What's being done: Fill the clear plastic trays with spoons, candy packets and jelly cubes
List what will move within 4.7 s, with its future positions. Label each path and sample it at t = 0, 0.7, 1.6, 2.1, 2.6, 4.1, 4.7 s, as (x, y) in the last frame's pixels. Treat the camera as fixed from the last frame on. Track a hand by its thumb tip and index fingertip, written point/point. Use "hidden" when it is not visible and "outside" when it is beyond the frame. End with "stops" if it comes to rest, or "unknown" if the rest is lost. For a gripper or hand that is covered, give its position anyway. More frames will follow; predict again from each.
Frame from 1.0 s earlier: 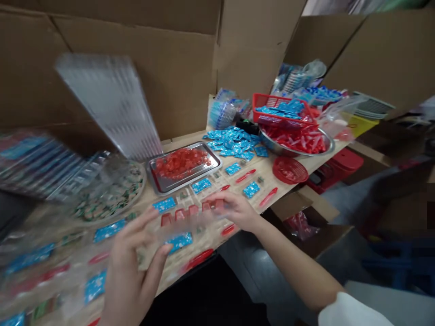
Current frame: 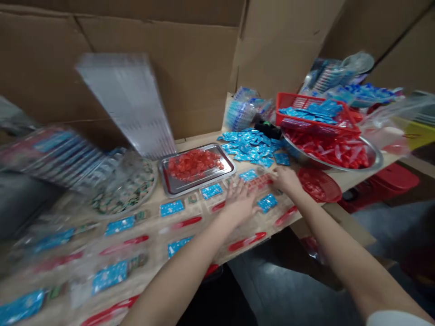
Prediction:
red jelly cube: hidden hidden hidden (199, 206) (185, 258) (203, 233) (203, 233)
left hand: (262, 208)/(258, 187) (129, 298)/(136, 274) (166, 232)/(172, 222) (179, 265)/(186, 251) (180, 262)/(183, 265) (177, 277)/(188, 271) (178, 276)/(187, 273)
right hand: (270, 173)/(272, 171) (126, 224)/(127, 225) (229, 169)/(228, 169) (198, 207)/(200, 200) (190, 267)/(183, 254) (216, 164)/(213, 160) (195, 233)/(194, 234)

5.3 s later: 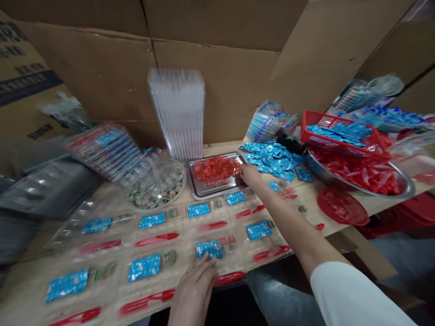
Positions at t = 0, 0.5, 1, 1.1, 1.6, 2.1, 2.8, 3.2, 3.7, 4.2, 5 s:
red jelly cube: hidden (244, 170) (221, 252) (232, 233) (222, 239) (213, 245) hidden hidden hidden hidden hidden
red jelly cube: hidden hidden hidden hidden hidden (217, 186) (207, 235) (208, 240) (209, 241) (211, 243) (208, 252)
left hand: (210, 278)/(218, 276) (212, 275)/(221, 264) (216, 253)/(211, 246) (209, 269)/(209, 262) (205, 280)/(212, 278) (201, 261)/(206, 251) (204, 241)/(202, 228) (203, 246)/(203, 231) (204, 247)/(205, 235) (209, 249)/(210, 237) (204, 251)/(201, 248)
right hand: (243, 172)/(241, 170) (241, 174)/(241, 170) (228, 248)/(223, 243) (231, 236)/(227, 231) (215, 246)/(212, 241) (217, 189)/(216, 190) (214, 243)/(210, 241) (212, 245)/(210, 248) (213, 249)/(210, 250) (215, 248)/(216, 251) (216, 262)/(212, 269)

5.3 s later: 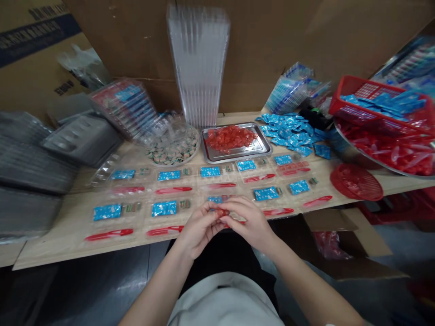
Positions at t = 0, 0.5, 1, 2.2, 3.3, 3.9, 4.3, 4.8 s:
red jelly cube: (222, 213) (223, 213) (217, 191) hidden hidden hidden hidden (214, 200)
red jelly cube: hidden hidden hidden hidden (213, 202) (211, 205) (214, 208) (206, 221)
left hand: (223, 210)/(219, 208) (216, 221)/(218, 217) (209, 214)/(213, 209) (208, 224)/(219, 223) (209, 207)/(209, 202) (209, 210)/(208, 204) (209, 214)/(211, 207) (207, 216)/(206, 211)
right hand: (225, 216)/(218, 207) (225, 214)/(220, 212) (219, 194)/(216, 194) (213, 203)/(211, 201) (215, 204)/(209, 199) (215, 209)/(210, 202) (219, 208)/(215, 205) (211, 228)/(206, 223)

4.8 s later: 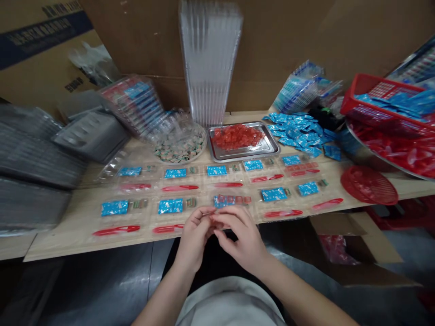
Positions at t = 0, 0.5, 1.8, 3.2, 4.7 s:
clear plastic jelly tray: (230, 200) hidden (266, 201) (323, 197) (323, 197)
left hand: (215, 216)/(214, 211) (214, 225)/(220, 222) (254, 201)/(248, 182) (288, 221)/(294, 210) (218, 217)/(226, 213)
right hand: (220, 228)/(215, 222) (212, 198)/(209, 196) (306, 200)/(297, 190) (296, 176)/(291, 173) (227, 145)/(225, 143)

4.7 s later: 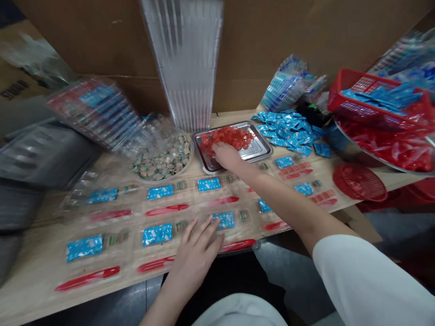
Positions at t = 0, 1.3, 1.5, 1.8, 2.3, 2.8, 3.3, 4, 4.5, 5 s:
clear plastic jelly tray: hidden (217, 203) (222, 215) (222, 220) stops
red jelly cube: hidden (253, 197) (242, 214) (239, 221) stops
red jelly cube: hidden hidden hidden hidden hidden (226, 206) (227, 239) (233, 217) stops
red jelly cube: hidden hidden hidden hidden hidden hidden hidden hidden (232, 163) (223, 217)
left hand: (215, 245)/(224, 238) (212, 229)/(214, 224) (212, 253)/(218, 248) (212, 252)/(219, 248) (217, 252)/(222, 246) (215, 252)/(220, 250) (223, 238)/(226, 237) (226, 254)/(231, 250) (221, 253)/(231, 248) (216, 229)/(216, 216)
right hand: (217, 153)/(215, 150) (251, 195)/(247, 188) (240, 212)/(235, 209) (240, 218)/(238, 219) (229, 155)/(228, 156) (232, 207)/(231, 212) (229, 235)/(229, 236) (236, 219)/(231, 216) (234, 168)/(232, 167) (225, 221)/(217, 198)

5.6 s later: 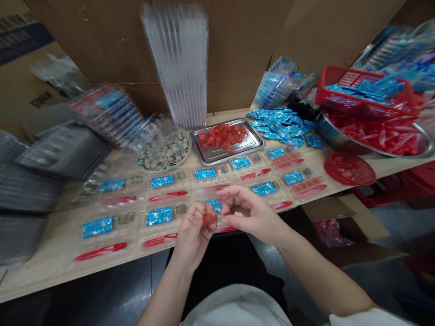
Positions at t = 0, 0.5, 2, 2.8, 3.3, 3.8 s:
red jelly cube: (209, 220) (222, 195) hidden hidden (217, 200) hidden
red jelly cube: hidden hidden (210, 209) (208, 203) (208, 200) hidden
left hand: (199, 209)/(203, 220) (213, 232)/(218, 228) (206, 216)/(205, 210) (203, 231)/(211, 227) (204, 229)/(211, 223) (205, 228)/(211, 226)
right hand: (223, 222)/(218, 197) (224, 197)/(222, 191) (214, 213)/(203, 200) (207, 201)/(205, 199) (228, 146)/(229, 141) (199, 203)/(197, 201)

